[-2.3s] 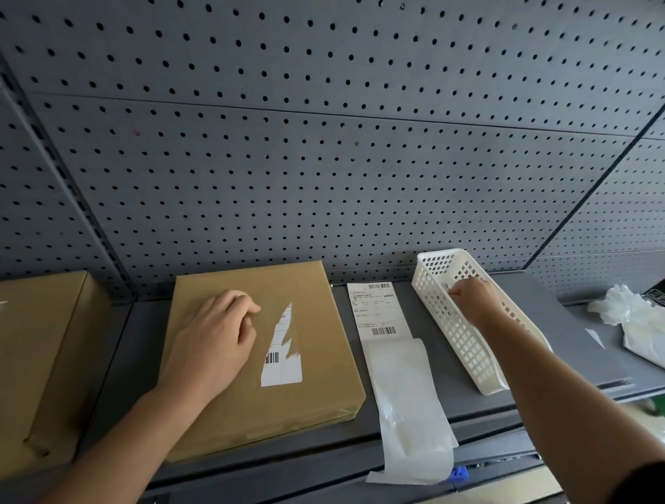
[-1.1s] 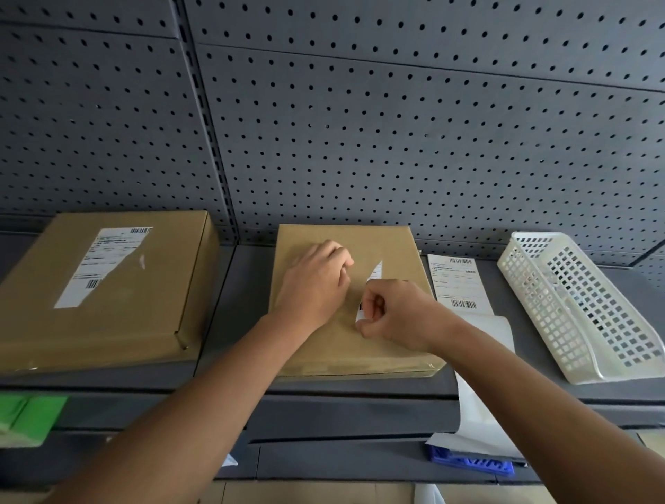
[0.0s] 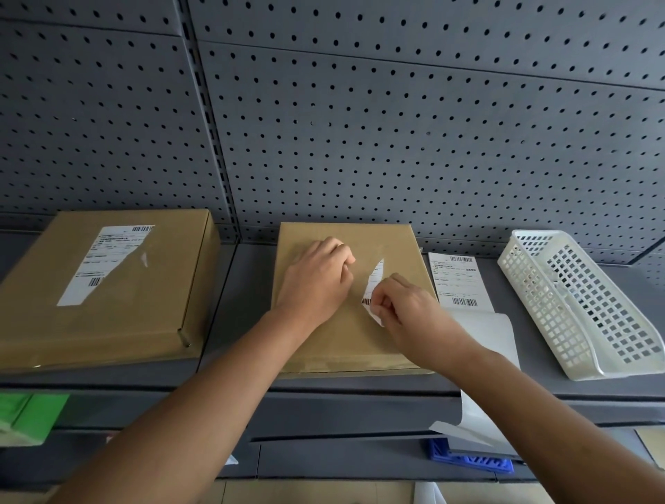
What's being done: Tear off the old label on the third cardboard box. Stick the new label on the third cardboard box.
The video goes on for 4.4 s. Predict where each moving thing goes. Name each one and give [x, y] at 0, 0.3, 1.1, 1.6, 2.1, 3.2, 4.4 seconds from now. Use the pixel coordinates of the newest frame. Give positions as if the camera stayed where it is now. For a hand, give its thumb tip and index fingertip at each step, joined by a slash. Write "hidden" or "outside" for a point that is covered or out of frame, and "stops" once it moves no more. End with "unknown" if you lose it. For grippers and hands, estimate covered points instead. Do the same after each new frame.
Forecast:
torn old label remnant: [373, 294] [378, 293] [397, 246] [444, 269] [518, 257] hidden hidden
white label backing strip: [488, 343] [488, 343] [488, 343] [488, 343] [488, 343] [488, 343] [542, 361]
left hand: [338, 263]/[345, 263] [341, 262]/[346, 262] [344, 263]/[347, 259] [348, 263]/[351, 258] [344, 266]/[351, 260] [345, 269]/[360, 265] [373, 265]/[381, 261]
right hand: [381, 303]/[378, 308] [394, 290]/[391, 295] [430, 250]/[395, 239] [445, 258]/[435, 271] [531, 264]/[509, 255] [559, 284]/[549, 289] [497, 268]/[493, 261]

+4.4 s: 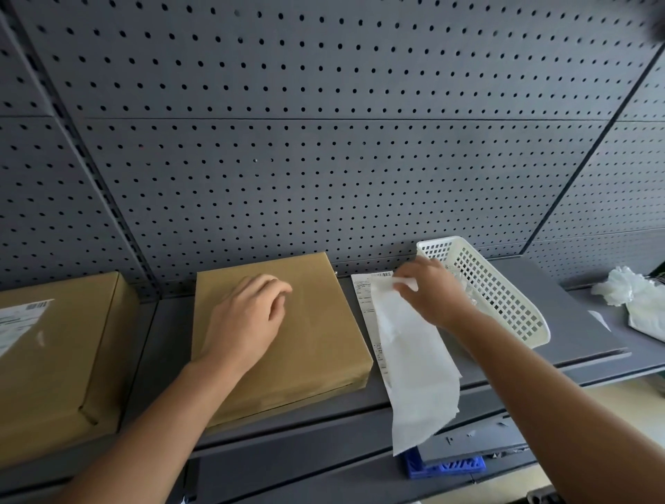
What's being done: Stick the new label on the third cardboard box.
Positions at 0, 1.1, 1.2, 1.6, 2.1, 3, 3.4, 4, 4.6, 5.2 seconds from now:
new white shipping label: [365, 293] [399, 273] [400, 277] [403, 280] [399, 280] [404, 278] [401, 276] [400, 274] stops
left hand: [283, 299]/[291, 293] [382, 283]/[390, 278] [382, 284]/[390, 279] [391, 284]/[399, 284] [388, 313]/[397, 287] [395, 304]/[378, 287] [395, 304]/[380, 290] [399, 305]/[382, 293] [386, 311]/[379, 292] [377, 306]/[395, 280]
right hand: [398, 280]/[396, 273] [412, 336]/[410, 314] [422, 318]/[417, 305] [409, 308]/[405, 292] [402, 303]/[400, 284] [405, 296]/[399, 300] [399, 298]/[401, 297] [399, 297]/[398, 300] [412, 281]/[409, 289] [407, 297]/[408, 294]

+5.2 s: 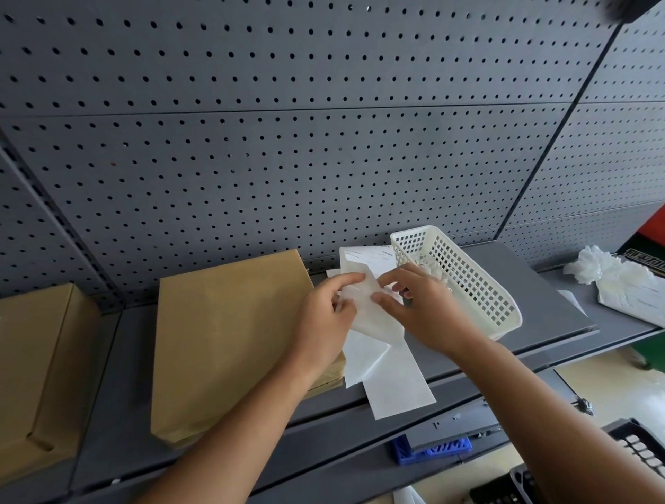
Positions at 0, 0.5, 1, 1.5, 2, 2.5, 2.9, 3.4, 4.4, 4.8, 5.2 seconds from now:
new white shipping label: [368, 266] [382, 259] [402, 229] [374, 231] [310, 253] [245, 291] [224, 308] [228, 317] [233, 320] [225, 317] [225, 317]
white label backing strip: [382, 353] [382, 343] [391, 339] [345, 320] stops
left hand: [347, 303]/[365, 275] [349, 319]/[366, 306] [355, 326]/[363, 330] [360, 271]/[368, 287] [286, 249]/[303, 247] [233, 286]/[251, 285] [211, 306]/[225, 300] [211, 309]/[201, 299] [225, 305]/[218, 273] [228, 307]/[217, 275] [219, 305]/[203, 273]
right hand: [377, 292]/[379, 288] [413, 243]/[402, 243] [444, 199]/[428, 196] [416, 230]/[405, 226] [338, 309]/[329, 285] [289, 277]/[285, 292] [266, 290]/[264, 305] [265, 298]/[268, 294] [258, 297]/[257, 281] [248, 300]/[248, 273] [268, 292]/[270, 264]

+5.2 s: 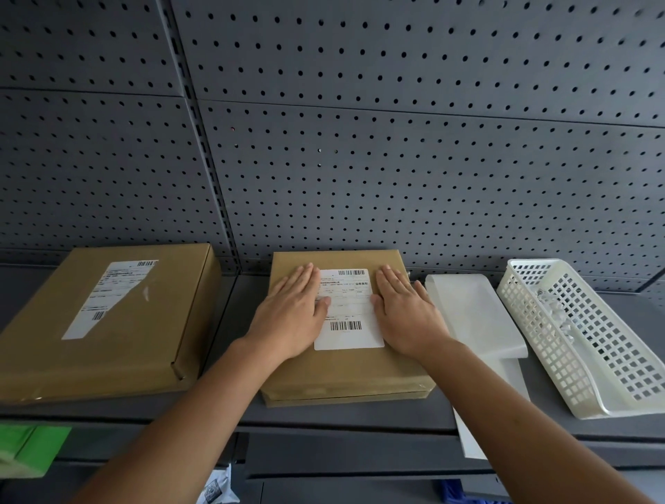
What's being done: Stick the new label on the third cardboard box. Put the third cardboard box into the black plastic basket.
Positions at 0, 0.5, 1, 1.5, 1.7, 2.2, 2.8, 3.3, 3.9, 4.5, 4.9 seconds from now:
brown cardboard box: [345, 324] [345, 324] [345, 324] [345, 324] [345, 324] [345, 324] [375, 303] outside outside outside outside
new white shipping label: [346, 309] [346, 309] [346, 309] [346, 309] [346, 309] [346, 309] [383, 289] outside outside outside outside
left hand: [329, 294]/[318, 260] [330, 311]/[323, 277] [345, 341]/[343, 300] [329, 348]/[322, 302] [344, 374]/[345, 324] [296, 338]/[264, 306] [324, 304]/[323, 281] [596, 332]/[596, 302] outside outside outside
right hand: [375, 293]/[379, 265] [354, 308]/[360, 279] [352, 338]/[345, 303] [370, 350]/[371, 308] [355, 376]/[349, 333] [404, 337]/[424, 304] [453, 320]/[453, 310] outside unknown

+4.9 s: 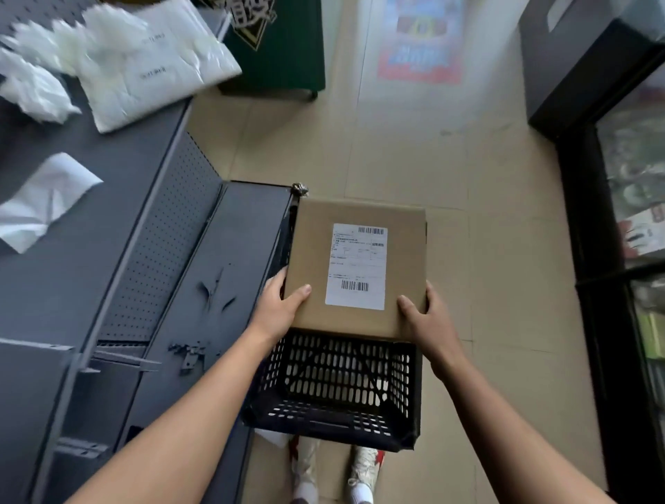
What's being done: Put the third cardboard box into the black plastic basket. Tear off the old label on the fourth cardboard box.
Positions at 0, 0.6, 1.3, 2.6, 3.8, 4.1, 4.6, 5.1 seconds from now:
left hand: [308, 285]/[300, 266] [314, 290]/[303, 273] [275, 213]/[273, 213] unknown
right hand: [397, 297]/[413, 279] [389, 298]/[400, 287] [406, 225]/[400, 220] unknown

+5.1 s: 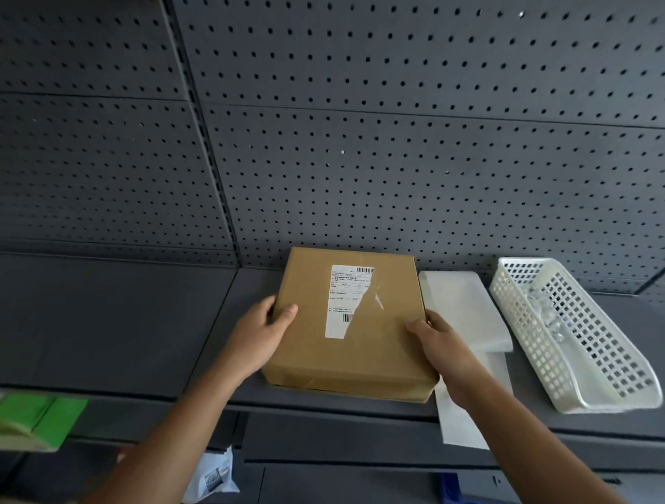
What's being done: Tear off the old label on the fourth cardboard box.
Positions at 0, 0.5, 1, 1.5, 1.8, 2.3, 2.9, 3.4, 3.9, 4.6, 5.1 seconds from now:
thin torn label strip: hidden hidden hidden hidden hidden hidden hidden hidden [329, 323] [333, 268] [354, 229]
left hand: [296, 300]/[288, 294] [303, 297]/[301, 269] [333, 297]/[333, 283] [331, 296]/[334, 287] [330, 296]/[333, 287] [328, 296]/[331, 288] [328, 294]/[331, 288] [327, 295]/[332, 288] [323, 293]/[328, 289] [297, 292]/[313, 270] [316, 284]/[322, 268]
right hand: [410, 319]/[406, 310] [403, 321]/[419, 290] [350, 331]/[352, 322] [340, 328]/[344, 329] [341, 332]/[345, 329] [339, 332]/[344, 330] [341, 332]/[343, 327] [338, 330]/[340, 334] [334, 316]/[334, 311] [353, 248]/[350, 253] [384, 204]/[379, 204]

